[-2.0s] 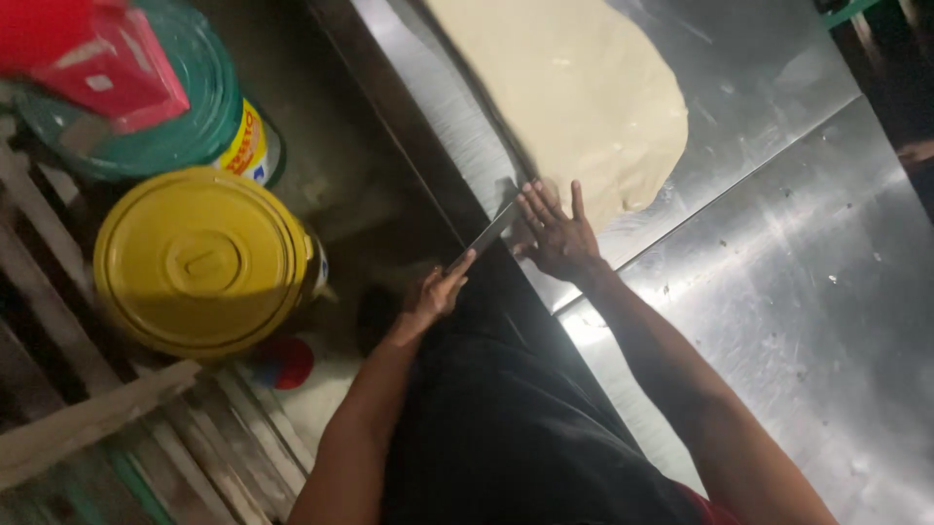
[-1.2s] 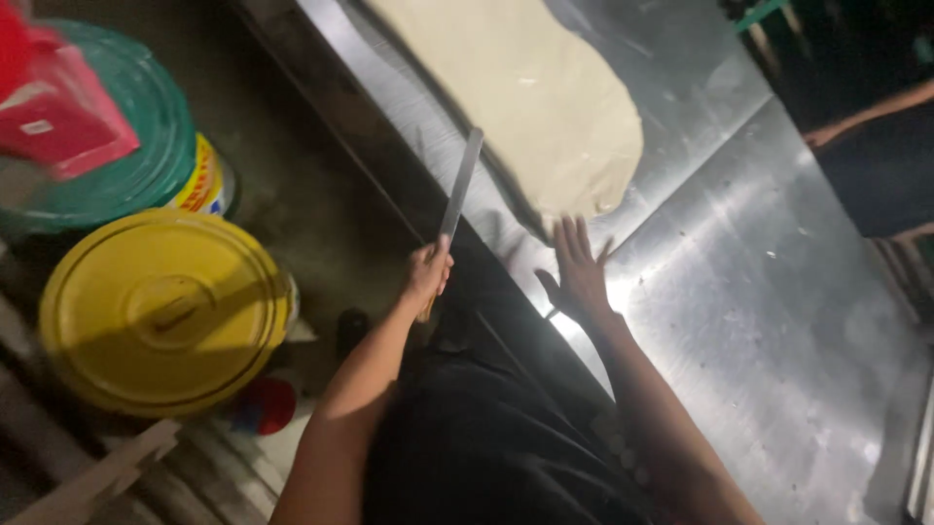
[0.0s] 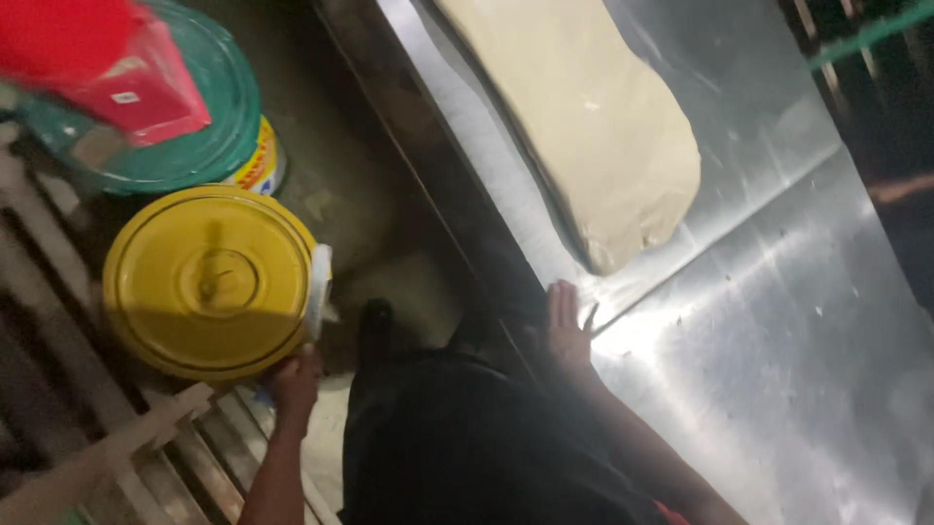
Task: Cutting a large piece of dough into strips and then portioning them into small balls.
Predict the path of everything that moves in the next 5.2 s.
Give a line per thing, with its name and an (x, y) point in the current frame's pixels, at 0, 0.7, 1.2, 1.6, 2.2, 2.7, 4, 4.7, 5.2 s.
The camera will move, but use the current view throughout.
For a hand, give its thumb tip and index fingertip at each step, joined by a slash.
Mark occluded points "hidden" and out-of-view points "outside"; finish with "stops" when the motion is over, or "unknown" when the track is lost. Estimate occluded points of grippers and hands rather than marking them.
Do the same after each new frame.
knife with wooden handle: (314, 309) (500, 241) (523, 278) (408, 303) (528, 278) (356, 302) (671, 266) (547, 298) (559, 209)
short uneven dough strip: hidden hidden hidden hidden hidden hidden hidden (630, 252) (695, 281)
left hand: (311, 345)/(315, 376) (453, 277)/(448, 258) (482, 292)/(509, 275) (366, 338)/(373, 313) (513, 291)/(496, 305) (343, 338)/(331, 347) (632, 294)/(671, 265) (485, 352)/(518, 316) (595, 318)/(586, 267)
right hand: (532, 322)/(544, 282) (545, 289)/(575, 254) (550, 305)/(592, 273) (496, 349)/(519, 305) (552, 288)/(582, 240) (511, 364)/(541, 320) (666, 272)/(691, 262) (686, 239)/(700, 233) (784, 313)/(819, 318)

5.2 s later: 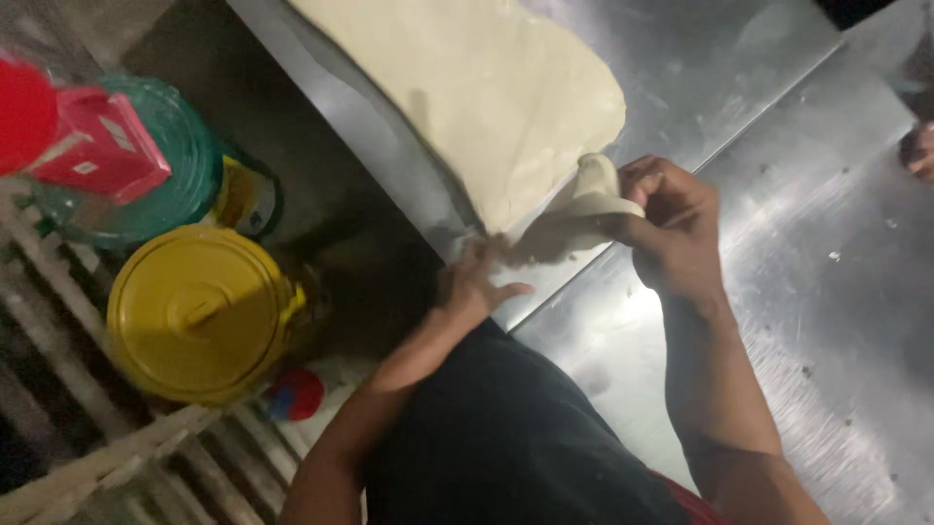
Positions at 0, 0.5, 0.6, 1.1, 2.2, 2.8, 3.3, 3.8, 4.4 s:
knife with wooden handle: (419, 190) (303, 7) (327, 48) (577, 209) (437, 318) (401, 215) (358, 89) (584, 214) (545, 231)
short uneven dough strip: (566, 222) (384, 40) stops
dough strip: hidden hidden hidden hidden (571, 220) (678, 284) (452, 92) stops
left hand: (518, 290)/(496, 243) (398, 100)/outside (377, 107)/(331, 53) (544, 267)/(565, 214) (400, 389)/(423, 346) (543, 313)/(540, 280) (383, 189)/(346, 124) (535, 272)/(569, 220) (504, 277)/(536, 234)
right hand: (603, 218)/(630, 212) outside (653, 40)/(664, 37) (613, 209)/(642, 188) (641, 185)/(645, 184) (830, 296)/(833, 280) (628, 122)/(640, 118) (609, 203)/(633, 183) (618, 191)/(631, 187)

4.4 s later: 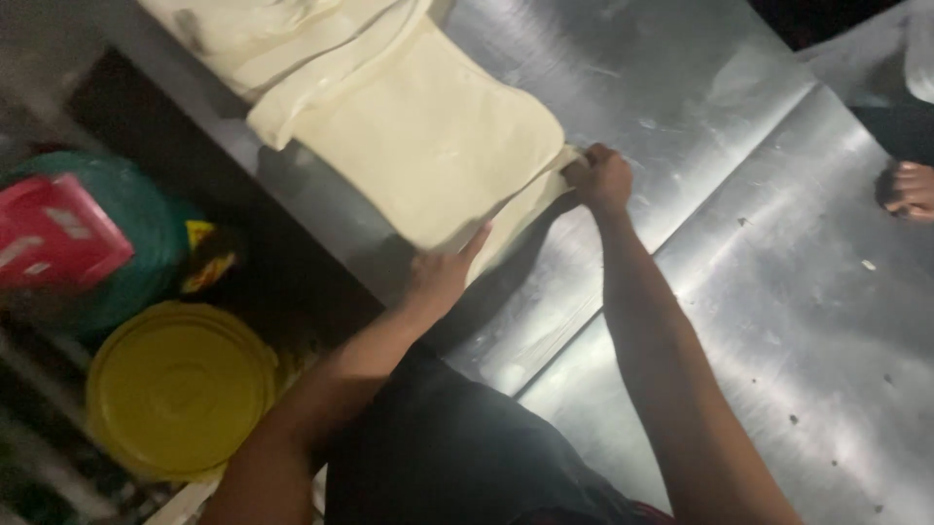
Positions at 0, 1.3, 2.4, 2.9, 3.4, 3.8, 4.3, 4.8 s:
knife with wooden handle: (493, 216) (377, 157) (510, 206) (345, 342) (545, 167) (520, 177) (343, 325) (335, 67)
dough strip: (522, 209) (573, 148) (459, 120) stops
long dough strip: hidden hidden (537, 210) (503, 222) (534, 231) (534, 231) (534, 231) (518, 285)
dough strip: hidden hidden hidden hidden hidden (538, 186) (513, 209) (609, 338)
left hand: (457, 266)/(483, 220) (422, 271)/(385, 220) (472, 257)/(503, 213) (300, 421)/(320, 363) (503, 226)/(533, 173) (483, 220)/(514, 182) (303, 386)/(326, 336) (432, 185)/(440, 133)
right hand: (569, 166)/(582, 160) (697, 37)/(701, 4) (590, 173)/(603, 165) (585, 165)/(609, 145) (571, 169)/(582, 157) (583, 156)/(592, 146) (566, 164)/(589, 137) (548, 238)/(556, 232)

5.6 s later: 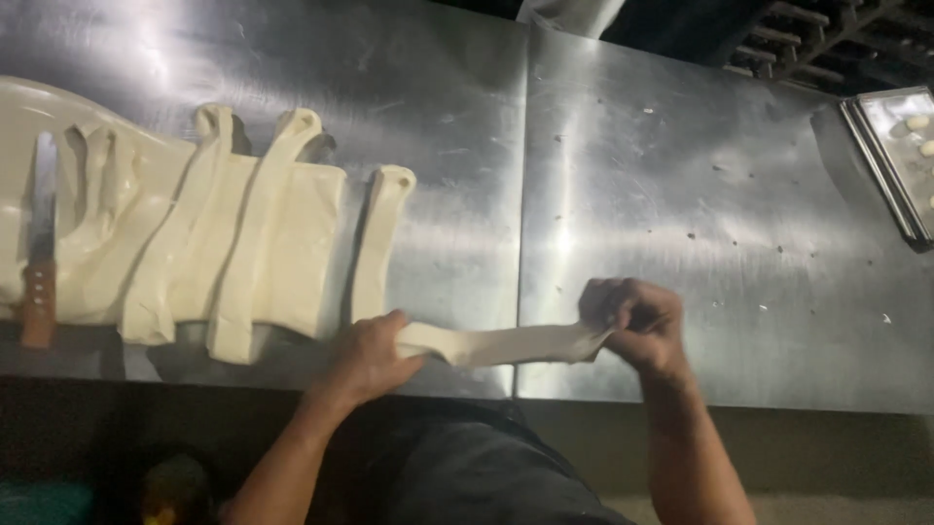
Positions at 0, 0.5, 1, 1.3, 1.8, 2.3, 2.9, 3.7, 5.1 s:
long dough strip: (504, 346) (727, 343) (727, 343) (727, 343) (727, 343) (743, 315) (711, 311) (701, 319) (756, 259)
left hand: (427, 354)/(408, 331) (631, 411)/(640, 347) (636, 435)/(635, 382) (628, 435)/(626, 384) (619, 396)/(609, 347) (605, 318)/(597, 270) (566, 306)/(563, 300) (726, 343)/(735, 311) (816, 327)/(814, 289)
right hand: (607, 332)/(625, 329) (837, 432)/(828, 408) (742, 481)/(736, 463) (729, 505)/(721, 485) (698, 430)/(693, 418) (736, 384)/(725, 373) (611, 309)/(605, 294) (758, 358)/(777, 328) (812, 325)/(838, 301)

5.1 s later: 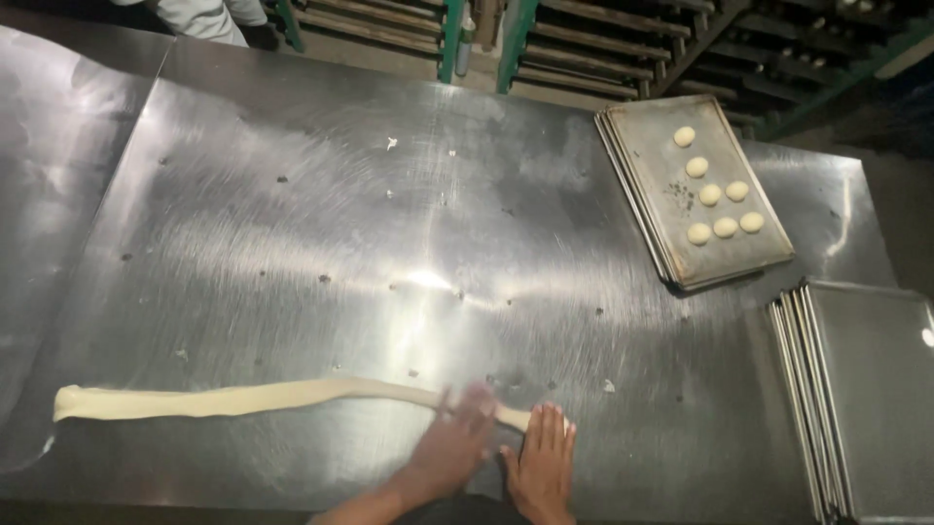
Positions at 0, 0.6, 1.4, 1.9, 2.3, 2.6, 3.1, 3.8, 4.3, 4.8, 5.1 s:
long dough strip: (321, 389) (292, 394) (276, 382) (266, 384) (278, 377) (261, 371) (289, 378) (295, 387) (281, 373) (232, 372) (235, 368)
small dough piece: hidden hidden hidden hidden hidden hidden hidden (596, 323) (553, 294) stops
left hand: (483, 450)/(486, 395) (489, 446)/(484, 386) (430, 445)/(431, 388) (492, 418)/(494, 405) (454, 417)/(455, 405) (471, 388)/(472, 380) (488, 365)/(484, 364) (512, 371)/(517, 351) (493, 338)/(490, 338) (435, 335)/(446, 303) (450, 359)/(453, 356)
right hand: (502, 438)/(539, 401) (503, 417)/(518, 372) (516, 441)/(534, 406) (493, 402)/(498, 382) (465, 401)/(473, 382) (479, 356)/(479, 351) (515, 332)/(512, 348) (530, 351)/(536, 335) (509, 333)/(500, 351) (433, 335)/(442, 313) (465, 325)/(464, 321)

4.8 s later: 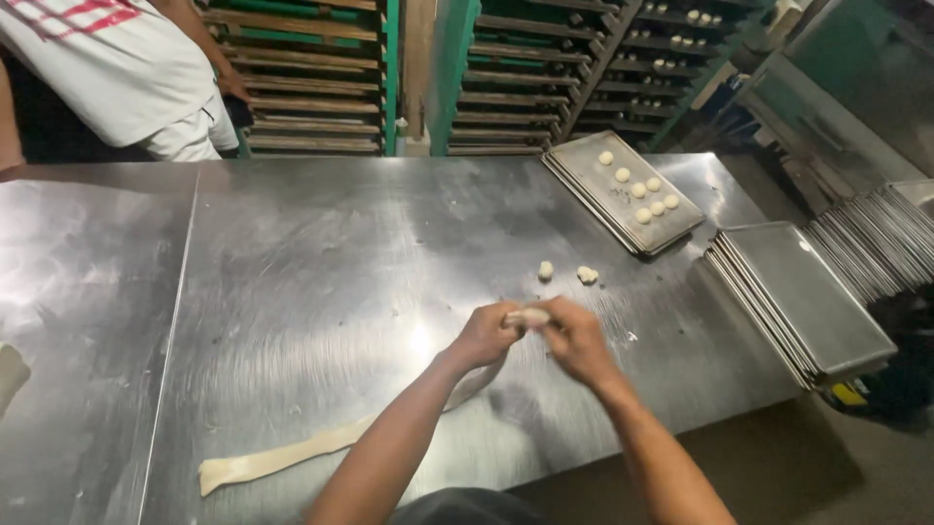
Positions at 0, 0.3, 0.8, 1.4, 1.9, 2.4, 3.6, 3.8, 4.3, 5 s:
long dough strip: (350, 433) (349, 430) (308, 456) (343, 430) (309, 463) (345, 434) (326, 425) (309, 450) (307, 422) (329, 403)
small dough piece: hidden hidden (524, 328) (559, 278) stops
small dough piece: hidden hidden hidden hidden (511, 305) (485, 260) stops
small dough piece: hidden hidden hidden hidden hidden hidden (478, 382) (476, 315) (489, 290) (508, 253)
left hand: (523, 331)/(521, 305) (548, 339)/(545, 339) (469, 333)/(477, 306) (523, 321)/(520, 320) (484, 346)/(485, 304) (516, 330)/(517, 328) (444, 324)/(444, 323) (424, 345)/(429, 314) (542, 277)/(539, 270) (472, 307)/(479, 266)
right hand: (532, 323)/(532, 305) (553, 307)/(546, 309) (502, 364)/(498, 347) (531, 289)/(531, 303) (492, 342)/(493, 328) (531, 296)/(526, 312) (477, 358)/(476, 369) (456, 357)/(462, 335) (533, 246)/(525, 236) (494, 314)/(502, 284)

